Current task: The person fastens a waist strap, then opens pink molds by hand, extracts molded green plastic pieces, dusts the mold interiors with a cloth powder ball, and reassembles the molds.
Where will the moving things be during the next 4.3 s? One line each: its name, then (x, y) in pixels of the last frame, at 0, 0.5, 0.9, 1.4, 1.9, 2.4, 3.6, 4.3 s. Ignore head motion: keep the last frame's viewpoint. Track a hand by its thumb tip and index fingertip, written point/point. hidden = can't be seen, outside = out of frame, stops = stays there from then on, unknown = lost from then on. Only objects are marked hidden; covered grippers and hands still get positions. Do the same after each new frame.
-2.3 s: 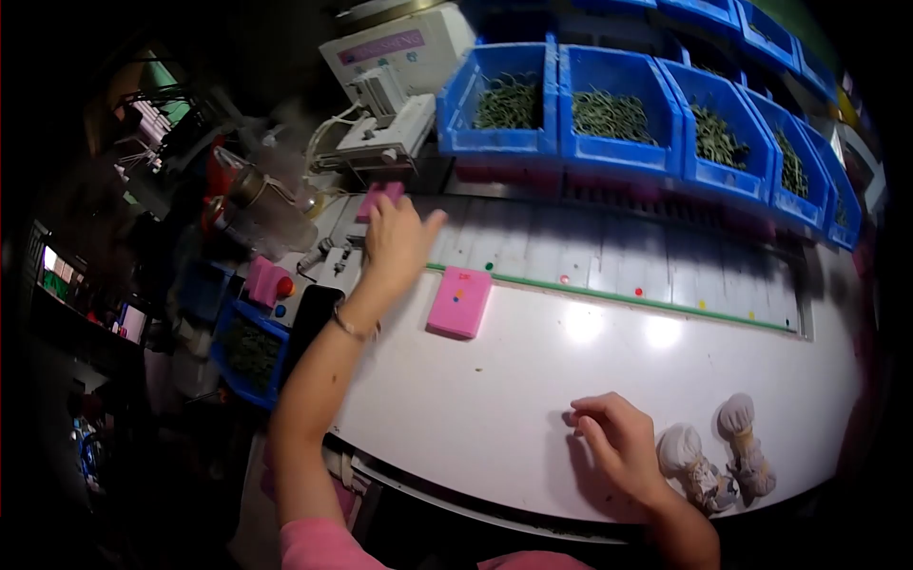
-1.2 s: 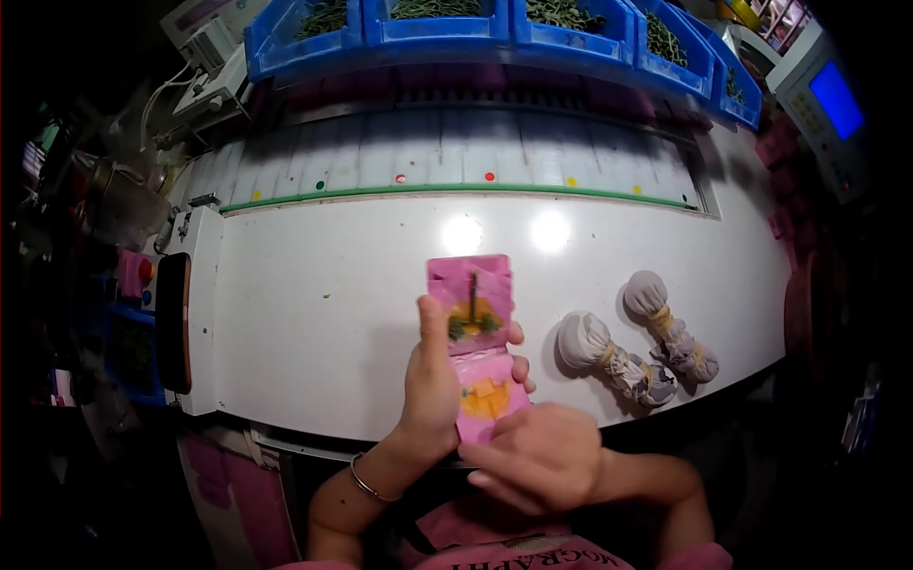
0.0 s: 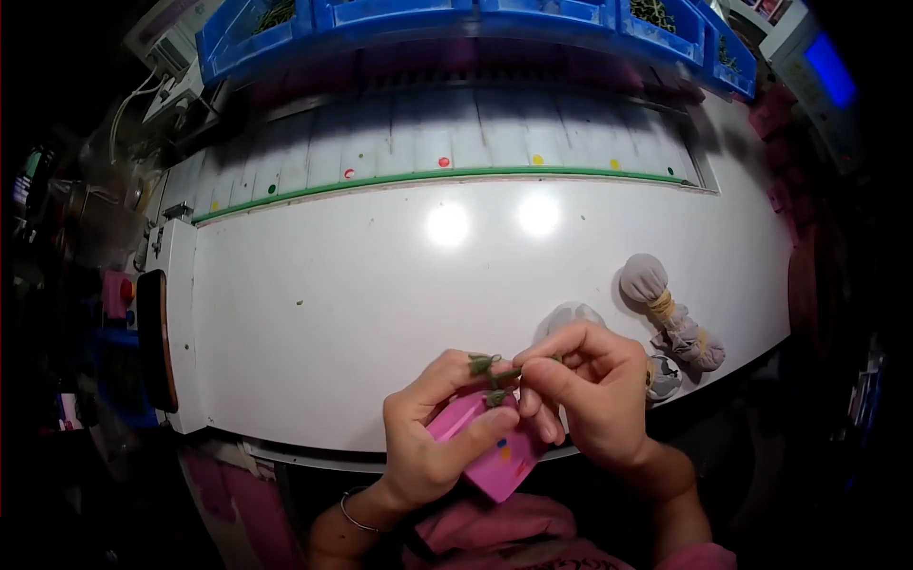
pink mold with blue dot: (485, 445) (474, 432) (456, 435) (445, 447) (440, 401) (446, 389) (511, 398) (502, 376)
green molded piece with two buds: (495, 376) (478, 378) (506, 393) (502, 405) (558, 208) hidden hidden hidden
white cloth powder ball: (606, 349) (606, 349) (606, 349) (606, 349) (606, 349) (606, 349) (589, 346) (571, 354)
left hand: (507, 407)/(512, 373) (501, 394)/(503, 379) (492, 396)/(494, 383) (470, 400)/(487, 382) (467, 358)/(460, 351) (381, 293)/(461, 302) (486, 357)/(522, 305) (477, 321)/(504, 303)
right hand: (532, 369)/(518, 359) (515, 402)/(522, 389) (530, 422)/(562, 462) (531, 407)/(522, 360) (589, 220)/(590, 169) (458, 441)/(457, 388) (620, 402)/(592, 345) (597, 408)/(558, 363)

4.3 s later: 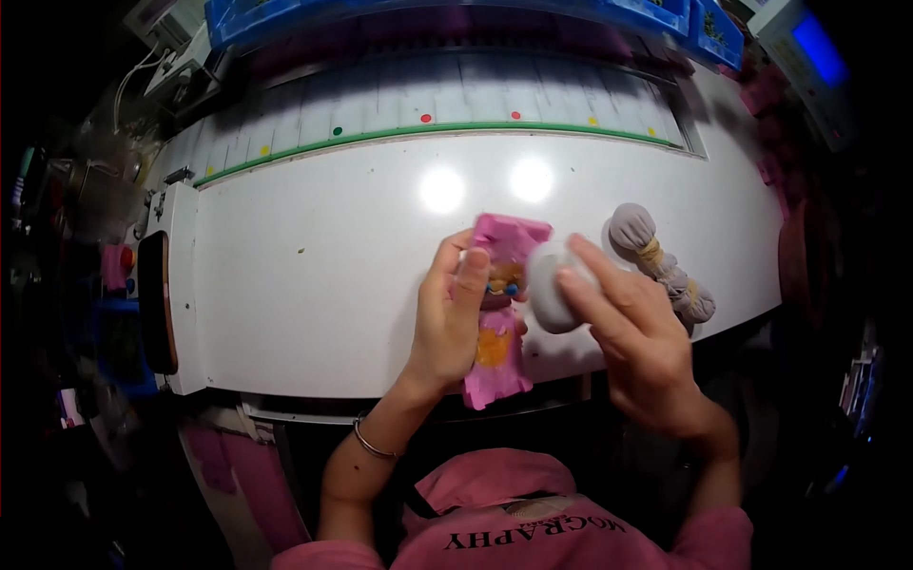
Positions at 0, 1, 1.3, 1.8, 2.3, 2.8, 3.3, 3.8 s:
pink mold with blue dot: (499, 306) (509, 281) (489, 282) (392, 261) (198, 118) (195, 123) (195, 123) hidden
white cloth powder ball: (565, 291) (608, 300) stops
left hand: (475, 247)/(499, 239) (419, 248)/(500, 261) (493, 311)/(476, 246) (350, 228)/(438, 253) (201, 130)/(183, 130) (314, 216)/(280, 168) (509, 434)/(528, 370) (561, 179)/(576, 144)
right hand: (593, 339)/(552, 284) (529, 339)/(551, 225) (509, 307)/(515, 260) (445, 264)/(451, 193) (441, 284)/(430, 273) (463, 289)/(452, 274) (547, 437)/(534, 428) (694, 140)/(705, 126)

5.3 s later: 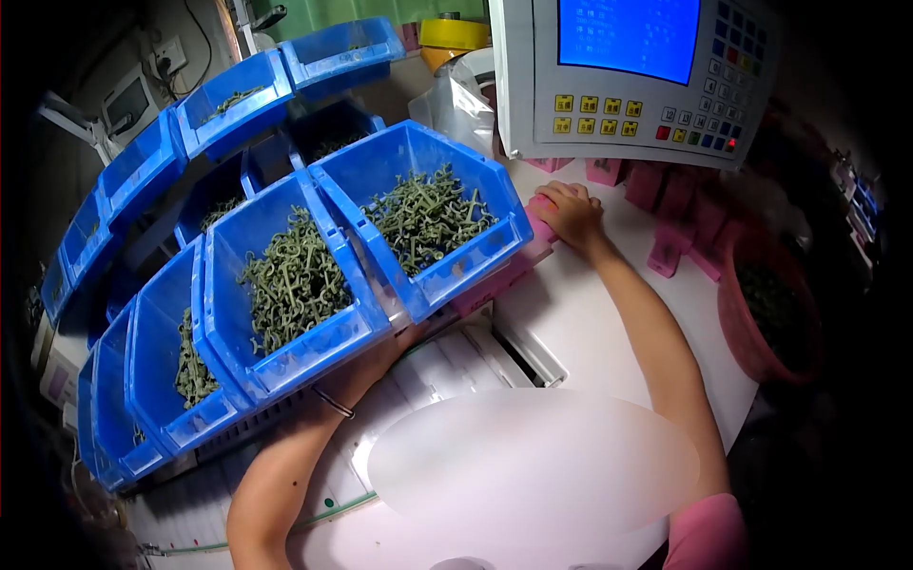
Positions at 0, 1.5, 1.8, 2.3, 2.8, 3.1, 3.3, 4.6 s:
pink mold with black marking: hidden (378, 520) (380, 525) (384, 533) outside outside outside outside
left hand: (433, 333)/(376, 269) outside/(212, 562) outside/(241, 547) outside/(252, 537) outside outside outside outside
right hand: (535, 210)/(540, 191) (374, 567)/(343, 505) (367, 565)/(320, 506) (394, 551)/(359, 496) outside outside unknown

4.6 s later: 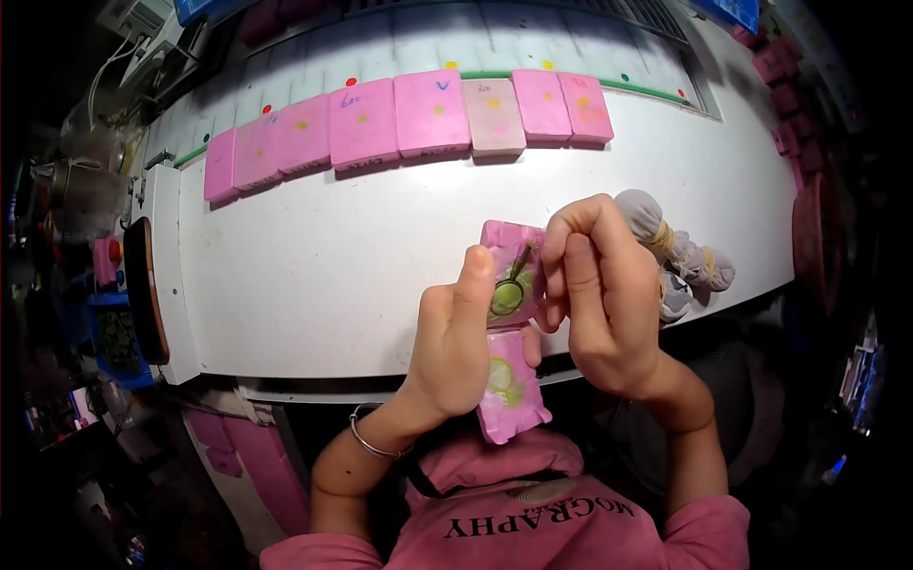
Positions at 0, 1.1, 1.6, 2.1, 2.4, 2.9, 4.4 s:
white cloth powder ball: (671, 295) (671, 295) (671, 295) (671, 295) (671, 295) (671, 295) (536, 297)
pink mold with black marking: (511, 331) (480, 372) (502, 372) (444, 358) (448, 345) (427, 290) (506, 279)
green molded ring: (508, 294) (541, 298) (496, 292) (497, 308) (506, 294) outside hidden
left hand: (474, 242)/(545, 305) (440, 243)/(533, 295) (521, 322)/(517, 311) (474, 311)/(481, 292) (478, 304)/(488, 277) (345, 211)/(415, 221) (461, 236)/(500, 195)
right hand: (557, 236)/(548, 244) (575, 276)/(583, 272) (547, 322)/(544, 299) (524, 363)/(550, 369) (532, 308)/(516, 280) outside (593, 333)/(558, 278)

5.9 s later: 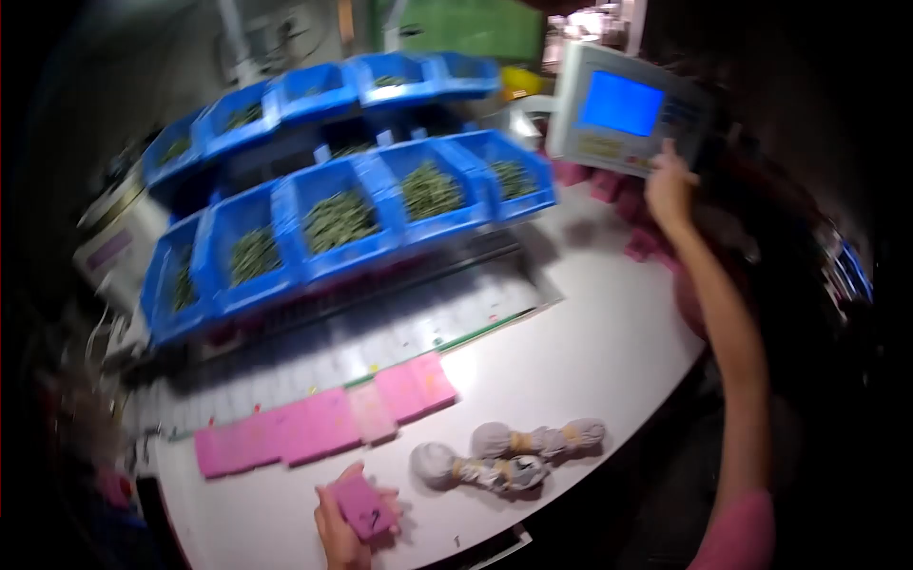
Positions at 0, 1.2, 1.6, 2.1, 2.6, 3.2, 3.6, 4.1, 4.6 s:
pink mold with red 160: (432, 380) (430, 378) (426, 390) (391, 508) (405, 539) (397, 540) (384, 541) (398, 559) (380, 551)
green molded ring: hidden hidden hidden (393, 501) (395, 525) (386, 524) (387, 529) (370, 522) (377, 518)
left hand: (323, 483)/(362, 476) (180, 380)/(177, 377) (372, 473)/(379, 447) (357, 488)/(413, 479) (362, 502)/(420, 513) (356, 498)/(417, 518) (347, 491)/(407, 518) (389, 524)/(394, 521) (379, 524)/(374, 520)
right hand: (658, 169)/(656, 152) (460, 399)/(424, 346) (442, 416)/(399, 354) (416, 540)/(408, 513) (403, 490)/(397, 486) (395, 512)/(402, 508) (391, 527)/(397, 520) (402, 526)/(393, 514) (376, 530)/(378, 511)

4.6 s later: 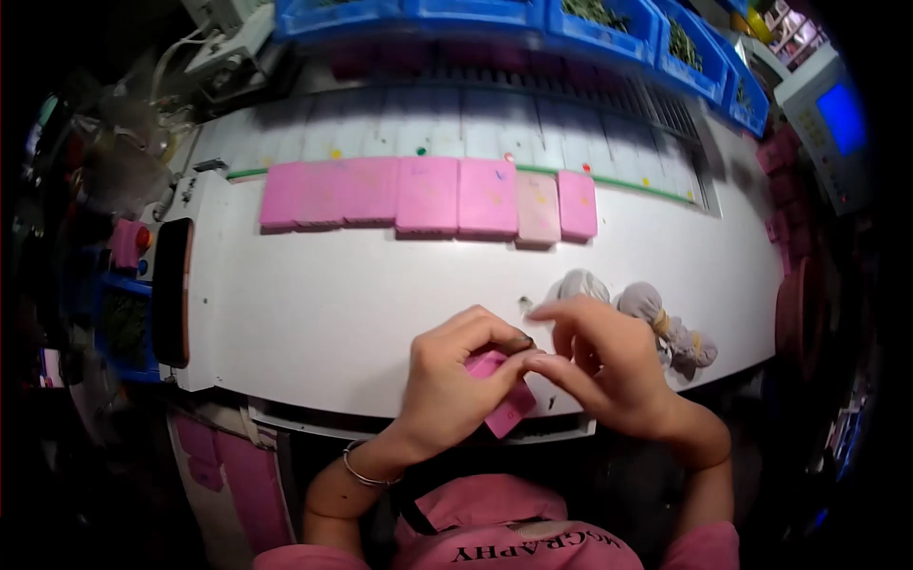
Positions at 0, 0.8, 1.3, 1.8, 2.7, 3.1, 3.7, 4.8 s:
white cloth powder ball: (588, 294) (588, 294) (548, 332) (558, 346) (602, 326) stops
small pink mold: (576, 205) (576, 205) (576, 205) (576, 205) (576, 205) (576, 205) (576, 204) (551, 313)
pink mold with red 160: (499, 392) (499, 349) (530, 358) (526, 364) (558, 346) (391, 225) (236, 111) hidden
left hand: (519, 353)/(518, 346) (443, 285)/(519, 304) (483, 283)/(541, 317) (487, 310)/(534, 326) (558, 350)/(564, 286) (349, 187)/(402, 191) (243, 102)/(225, 126) (514, 270)/(562, 284)
right hand: (534, 363)/(550, 336) (581, 321)/(560, 272) (558, 363)/(533, 334) (572, 376)/(549, 341) (557, 365)/(565, 328) (575, 291)/(581, 207) (585, 238)/(583, 161) (583, 379)/(624, 307)

